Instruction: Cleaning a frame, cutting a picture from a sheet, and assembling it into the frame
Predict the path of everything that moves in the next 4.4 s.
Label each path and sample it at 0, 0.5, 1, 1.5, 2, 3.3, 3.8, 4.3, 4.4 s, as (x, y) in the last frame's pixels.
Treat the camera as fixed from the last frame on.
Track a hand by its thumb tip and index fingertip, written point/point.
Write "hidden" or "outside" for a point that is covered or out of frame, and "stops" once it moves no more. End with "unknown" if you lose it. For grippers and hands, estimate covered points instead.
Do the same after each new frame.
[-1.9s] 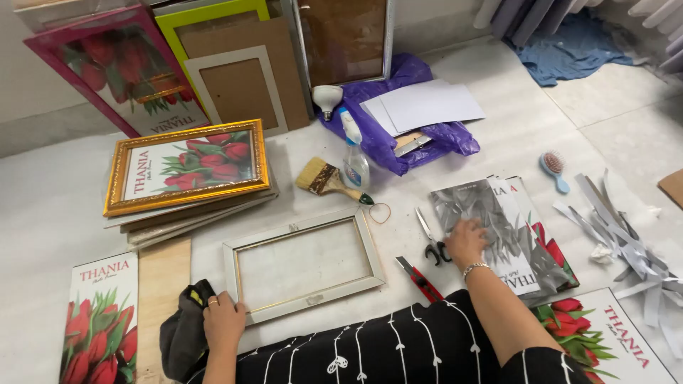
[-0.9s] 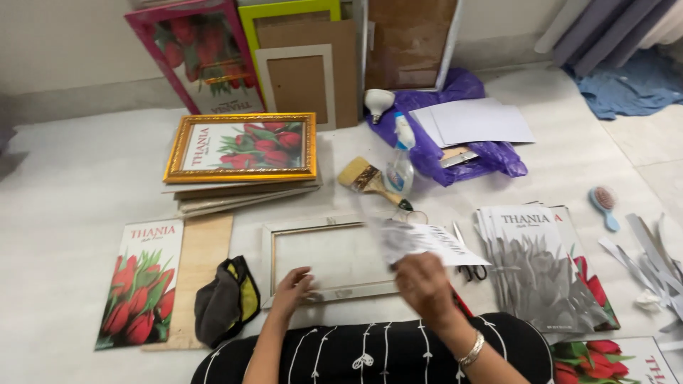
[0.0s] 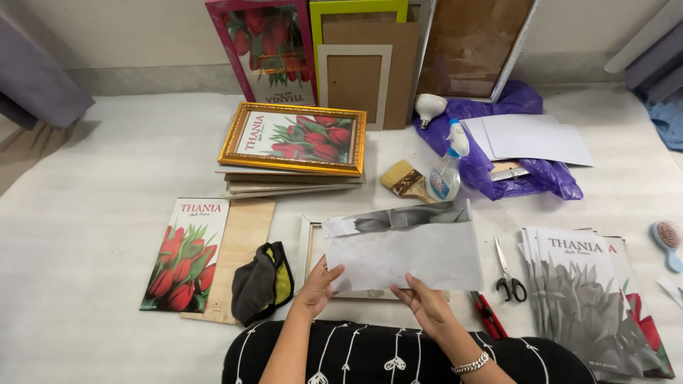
black-and-white tulip print sheet: (401, 247) (366, 258) (371, 259) (353, 243) (360, 239) (386, 253) (409, 253) (396, 272) (396, 258)
black-handled scissors: (507, 275) (507, 275) (507, 275) (507, 275) (501, 267) (442, 248) (460, 236) stops
left hand: (344, 268)/(338, 251) (317, 267)/(297, 249) (321, 269)/(309, 249) (331, 269)/(312, 258) (345, 253)/(328, 254) (378, 285)/(373, 256) (385, 279)/(386, 251) (370, 270)/(368, 263) (370, 274)/(366, 268)
right hand: (410, 277)/(404, 286) (425, 278)/(432, 270) (427, 276)/(434, 271) (429, 273)/(430, 270) (505, 280)/(513, 276) (415, 266)/(431, 253) (434, 252)/(440, 241) (446, 251)/(444, 235) (440, 252)/(443, 238)

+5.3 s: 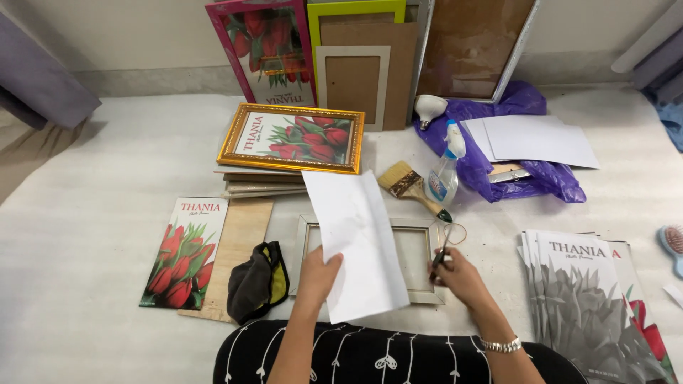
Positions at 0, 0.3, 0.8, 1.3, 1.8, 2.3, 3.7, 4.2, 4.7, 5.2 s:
black-and-white tulip print sheet: (355, 245) (326, 219) (328, 223) (333, 224) (332, 224) (332, 223) (343, 220) (341, 221) (349, 225) (349, 226)
black-handled scissors: (442, 254) (413, 281) (407, 283) (407, 281) (407, 277) (408, 277) (411, 273) (411, 274) (416, 272) (417, 273)
left hand: (343, 257)/(339, 253) (311, 242)/(304, 229) (317, 244)/(313, 234) (322, 244)/(318, 234) (321, 244)/(316, 235) (320, 244)/(316, 235) (335, 251)/(325, 234) (334, 250)/(326, 237) (343, 258)/(332, 241) (342, 256)/(332, 239)
right hand: (433, 265)/(435, 252) (411, 295)/(408, 294) (408, 295)/(403, 298) (410, 291)/(401, 295) (410, 292)/(402, 293) (410, 295)/(402, 291) (414, 289)/(404, 286) (413, 290)/(406, 286) (416, 287)/(422, 297) (417, 286)/(419, 294)

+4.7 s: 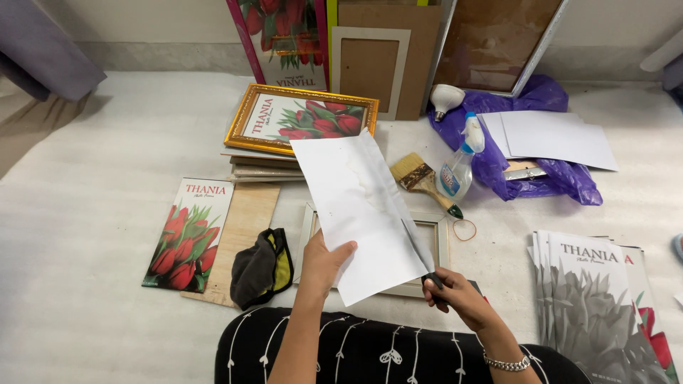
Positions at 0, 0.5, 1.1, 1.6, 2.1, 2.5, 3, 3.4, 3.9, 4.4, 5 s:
black-and-white tulip print sheet: (360, 215) (360, 217) (361, 220) (365, 221) (365, 224) (370, 224) (371, 225) (380, 229) (380, 228) (389, 238) (385, 236)
black-handled scissors: (427, 267) (427, 268) (425, 265) (429, 266) (428, 265) (431, 261) (431, 260) (435, 262) (435, 262) (440, 256) (440, 257)
left hand: (352, 248)/(341, 230) (352, 247)/(342, 229) (356, 251)/(348, 234) (358, 254)/(351, 238) (358, 254)/(350, 237) (363, 259)/(355, 241) (364, 258)/(356, 240) (371, 263)/(363, 246) (372, 263)/(364, 244) (377, 272)/(369, 253) (377, 270)/(369, 253)
right hand: (424, 281)/(429, 292) (425, 281)/(426, 288) (425, 282)/(431, 294) (428, 278)/(433, 291) (428, 281)/(433, 294) (431, 277)/(435, 287) (431, 276)/(431, 284) (435, 273)/(435, 281) (434, 275)/(436, 283) (440, 271)/(440, 273) (438, 270)/(435, 273)

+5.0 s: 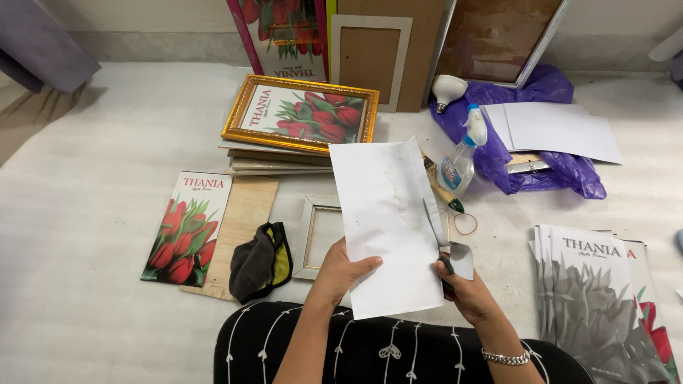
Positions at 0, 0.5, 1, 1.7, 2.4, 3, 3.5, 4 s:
black-and-white tulip print sheet: (385, 228) (395, 241) (396, 238) (400, 250) (386, 247) (389, 247) (388, 247) (394, 249)
left hand: (377, 263)/(369, 246) (381, 274)/(371, 255) (383, 274)/(373, 254) (385, 280)/(375, 262) (367, 239)/(360, 230) (371, 246)/(367, 236) (371, 246)/(368, 237) (375, 254)/(373, 241)
right hand: (438, 264)/(435, 266) (443, 260)/(436, 263) (441, 259)/(434, 267) (448, 258)/(436, 254) (440, 270)/(424, 261) (442, 265)/(426, 256) stops

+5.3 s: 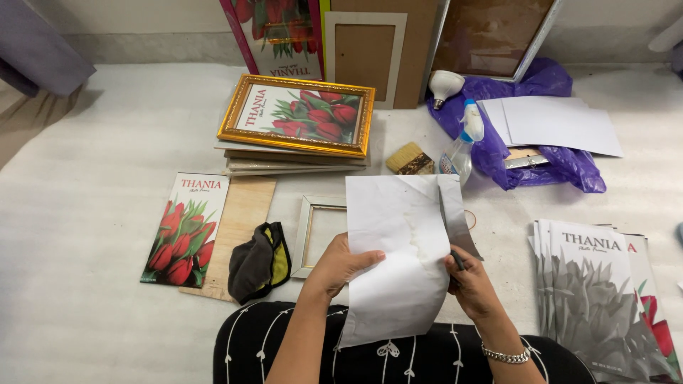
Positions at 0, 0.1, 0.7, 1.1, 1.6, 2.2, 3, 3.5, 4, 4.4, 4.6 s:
black-and-white tulip print sheet: (396, 257) (396, 257) (403, 262) (402, 262) (420, 264) (444, 255) (370, 227) (327, 229) (333, 238) (353, 224) (379, 234)
black-handled scissors: (449, 240) (450, 240) (455, 238) (454, 239) (478, 233) (506, 231) (509, 251) (501, 260) stops
grey paper strip: hidden hidden hidden hidden hidden hidden (467, 293) (471, 285) (542, 225) (522, 240) (522, 240)
left hand: (381, 258)/(377, 246) (379, 258)/(377, 246) (386, 267)/(380, 253) (385, 267)/(382, 254) (399, 270)/(398, 258) (426, 260)/(419, 246) (361, 223)/(349, 217) (318, 230)/(307, 228) (325, 245)/(314, 241) (335, 240)/(329, 234) (321, 244)/(308, 235)
right hand: (449, 258)/(435, 252) (448, 258)/(434, 253) (454, 255)/(441, 246) (451, 256)/(441, 245) (475, 250)/(462, 245) (499, 245)/(492, 241) (496, 260)/(514, 263) (471, 277)/(472, 276) (494, 224)/(500, 216) (399, 263)/(402, 268) (430, 261)/(440, 255)

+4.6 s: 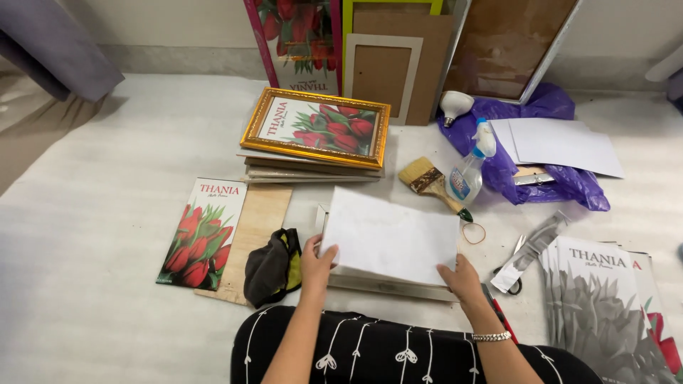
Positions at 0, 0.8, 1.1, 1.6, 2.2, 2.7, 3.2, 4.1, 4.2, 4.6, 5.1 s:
dark grey and yellow cloth: (272, 269) (272, 269) (272, 269) (272, 269) (272, 269) (292, 265) (278, 270) stops
plywood backing board: (256, 237) (256, 237) (256, 237) (256, 237) (256, 237) (256, 237) (256, 232) (247, 232) (252, 222) (312, 186) (415, 265)
left hand: (337, 244)/(324, 236) (327, 267)/(332, 251) (331, 273)/(333, 253) (336, 276)/(336, 255) (335, 259)/(332, 244) (290, 242)/(277, 248) (236, 272)/(227, 294) (223, 294)/(236, 286) (229, 289)/(245, 277) (271, 256)/(276, 240) (349, 245)/(354, 243)
right hand: (439, 266)/(448, 261) (434, 260)/(451, 248) (435, 269)/(439, 250) (434, 273)/(439, 252) (435, 270)/(444, 248) (426, 262)/(438, 241) (427, 259)/(435, 245) (431, 256)/(433, 250) (431, 256)/(432, 250) (433, 249)/(429, 243) (527, 235)/(478, 239)

